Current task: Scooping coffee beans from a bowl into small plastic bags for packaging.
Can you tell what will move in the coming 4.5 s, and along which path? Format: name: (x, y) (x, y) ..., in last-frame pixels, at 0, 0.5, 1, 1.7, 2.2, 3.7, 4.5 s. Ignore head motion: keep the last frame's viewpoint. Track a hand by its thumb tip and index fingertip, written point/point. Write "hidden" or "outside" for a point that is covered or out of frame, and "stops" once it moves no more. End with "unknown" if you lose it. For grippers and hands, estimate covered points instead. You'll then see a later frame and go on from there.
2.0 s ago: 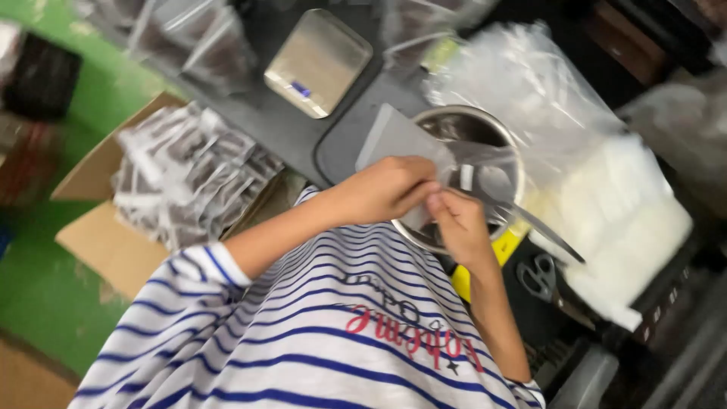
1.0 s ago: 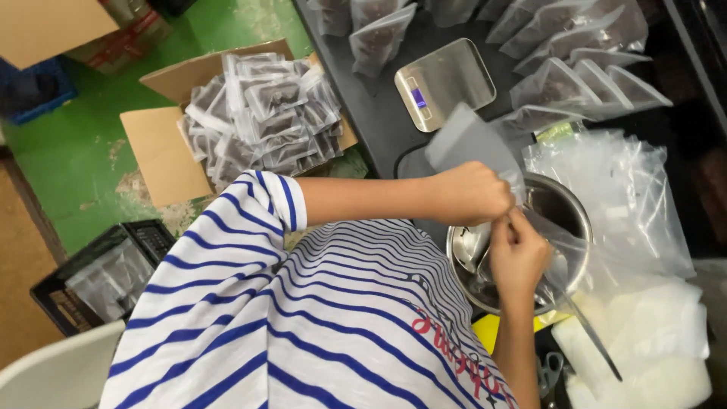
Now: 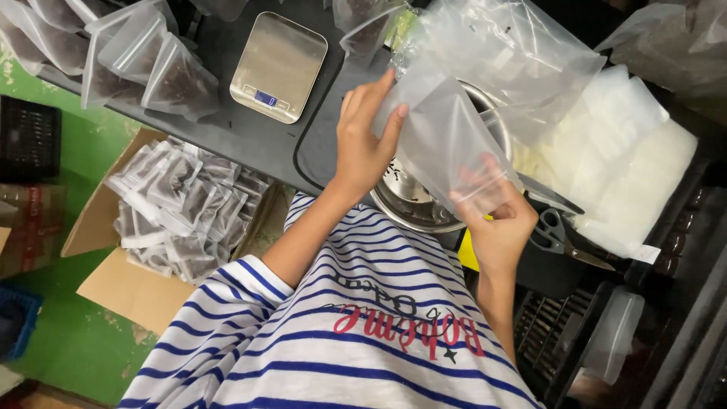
frosted zip pouch: (445, 139) (450, 142) (452, 152) (442, 174) stops
left hand: (403, 107)/(392, 73) (405, 108)/(393, 89) (406, 123)/(393, 126) (385, 142)/(380, 140) (368, 141)/(373, 146) (370, 173)/(380, 154) (366, 164)/(367, 157)
right hand: (450, 193)/(488, 155) (452, 193)/(487, 158) (455, 197)/(489, 167) (452, 221)/(478, 183) (455, 230)/(479, 185) (461, 232)/(485, 184) (458, 225)/(480, 194)

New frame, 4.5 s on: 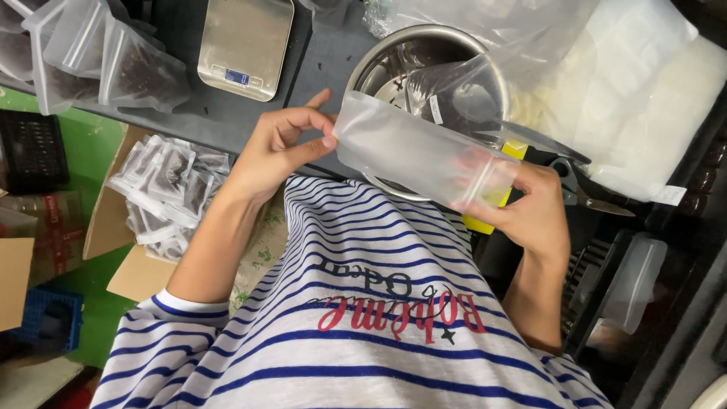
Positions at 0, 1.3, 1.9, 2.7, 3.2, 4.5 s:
frosted zip pouch: (423, 153) (335, 104) (321, 106) (393, 142) (400, 137) (437, 84)
metal spoon: (525, 134) (525, 134) (525, 134) (524, 113) (529, 100) (598, 95)
left hand: (339, 147)/(339, 139) (307, 82)/(355, 47) (311, 118)/(284, 42) (373, 90)/(405, 109) (377, 92)/(415, 107) (443, 130)/(440, 44)
right hand: (449, 201)/(471, 165) (574, 95)/(575, 92) (402, 177)/(398, 175) (545, 138)/(548, 136) (552, 128)/(555, 133) (637, 104)/(638, 108)

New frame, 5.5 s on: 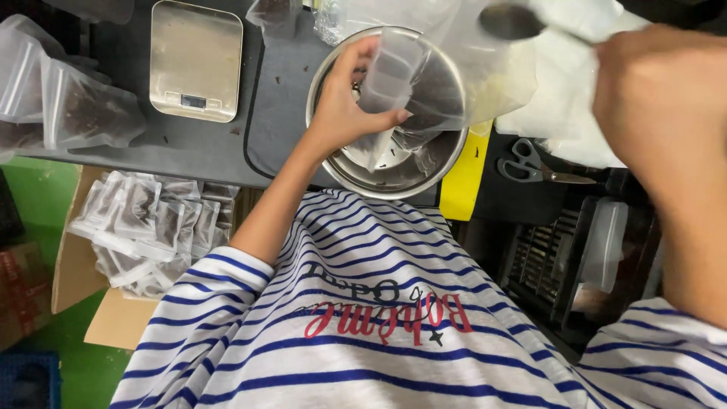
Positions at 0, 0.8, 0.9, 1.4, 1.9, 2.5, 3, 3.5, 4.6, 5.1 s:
frosted zip pouch: (390, 77) (378, 122) (380, 123) (408, 89) (451, 84) (373, 116) (376, 129) (386, 128) (450, 110) (449, 94)
metal spoon: (562, 33) (463, 107) (461, 112) (530, 98) (586, 94) (499, 82) (475, 141) (470, 152) (606, 182) (537, 118)
left hand: (407, 112)/(382, 41) (393, 126)/(368, 94) (395, 123)/(373, 93) (415, 126)/(403, 55) (440, 126)/(437, 38) (388, 113)/(374, 79) (394, 112)/(360, 96) (405, 134)/(380, 97) (445, 142)/(445, 74) (446, 119)/(429, 42)
right hand: (633, 51)/(640, 81) (481, 112)/(487, 118) (488, 115)/(486, 118) (573, 105)/(560, 106) (642, 92)/(641, 99) (569, 126)/(540, 112) (501, 153)/(513, 159) (499, 161)/(497, 162) (651, 197)/(649, 205) (568, 146)/(589, 164)

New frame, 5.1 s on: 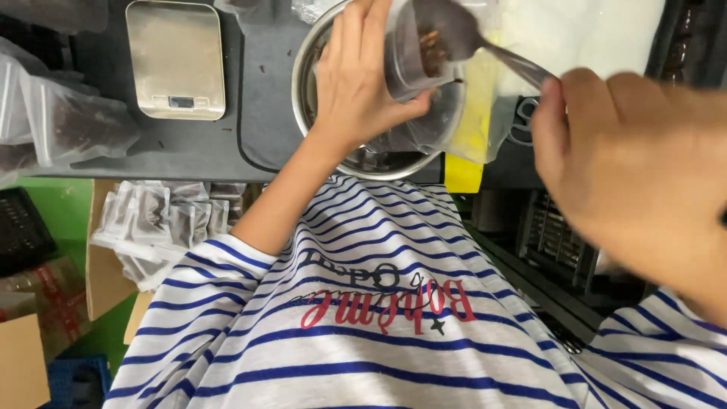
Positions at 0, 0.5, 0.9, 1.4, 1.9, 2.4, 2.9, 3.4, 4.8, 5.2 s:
frosted zip pouch: (418, 51) (343, 73) (331, 84) (353, 82) (404, 91) (443, 77) (178, 43) (155, 47) stops
metal spoon: (513, 62) (549, 139) (461, 126) (516, 127) (590, 158) (532, 94) (587, 121) (637, 146) (526, 141) (597, 159)
left hand: (425, 81)/outside (363, 99)/(332, 42) (355, 107)/(321, 53) (374, 106)/(344, 50) (410, 126)/(396, 47) (446, 107)/(425, 26) (205, 39)/(124, 6) (244, 21)/outside (501, 46)/(486, 58) (506, 44)/(503, 55)
right hand: (552, 91)/(579, 109) (592, 141)/(610, 168) (486, 126)/(496, 148) (562, 135)/(559, 137) (639, 172)/(637, 174) (583, 107)/(595, 126) unknown

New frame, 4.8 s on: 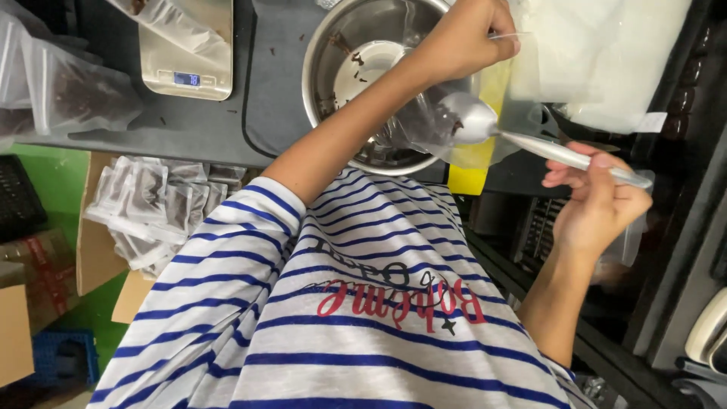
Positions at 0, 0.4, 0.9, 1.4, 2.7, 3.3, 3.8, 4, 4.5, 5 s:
frosted zip pouch: (170, 20) (170, 20) (170, 20) (170, 20) (155, 15) (317, 128) (317, 151) (322, 153) (302, 180) outside
metal spoon: (534, 144) (604, 168) outside outside (459, 116) stops
clear plastic bag of dark beans: (460, 105) (456, 109) (430, 108) stops
left hand: (518, 45)/(502, 56) (524, 43)/(520, 54) (318, 84)/(326, 68) (205, 165)/(212, 149) (200, 9)/outside (345, 139)/(287, 109) (325, 154)/(320, 144) (321, 152)/(317, 149) (279, 190)/(292, 193) outside
right hand: (596, 156)/(577, 158) (693, 197)/(677, 202) outside outside (597, 127)/(615, 116) (319, 187)/(327, 65) (332, 147)/(341, 149) (333, 152)/(343, 152) (341, 171)/(355, 173) (371, 172)/(363, 159)

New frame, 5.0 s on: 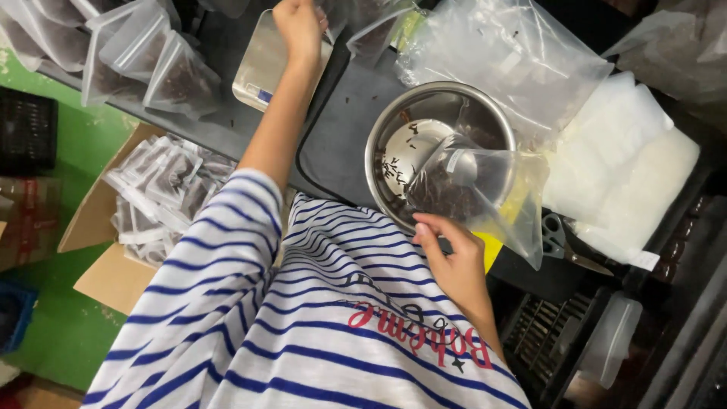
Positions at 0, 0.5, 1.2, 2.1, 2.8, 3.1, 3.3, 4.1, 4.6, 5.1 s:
frosted zip pouch: hidden hidden (616, 131) (619, 134) (531, 160) (472, 163) (407, 121) (385, 146) (395, 130) (381, 133)
left hand: outside/(297, 17) outside (297, 73)/(305, 57) (306, 118)/(316, 106) (446, 157)/(464, 118) (392, 168)/(398, 167) (351, 148)/(347, 151) (414, 183)/(406, 186) (394, 165)/(383, 177) (422, 186)/(414, 192)
right hand: (420, 230)/(415, 217) (587, 261)/(563, 251) (551, 161)/(590, 148) (595, 159)/(599, 164) (648, 149)/(637, 134) (556, 140)/(563, 130) (493, 145)/(516, 127) (400, 188)/(397, 179) (439, 166)/(436, 187) (429, 180)/(414, 173)

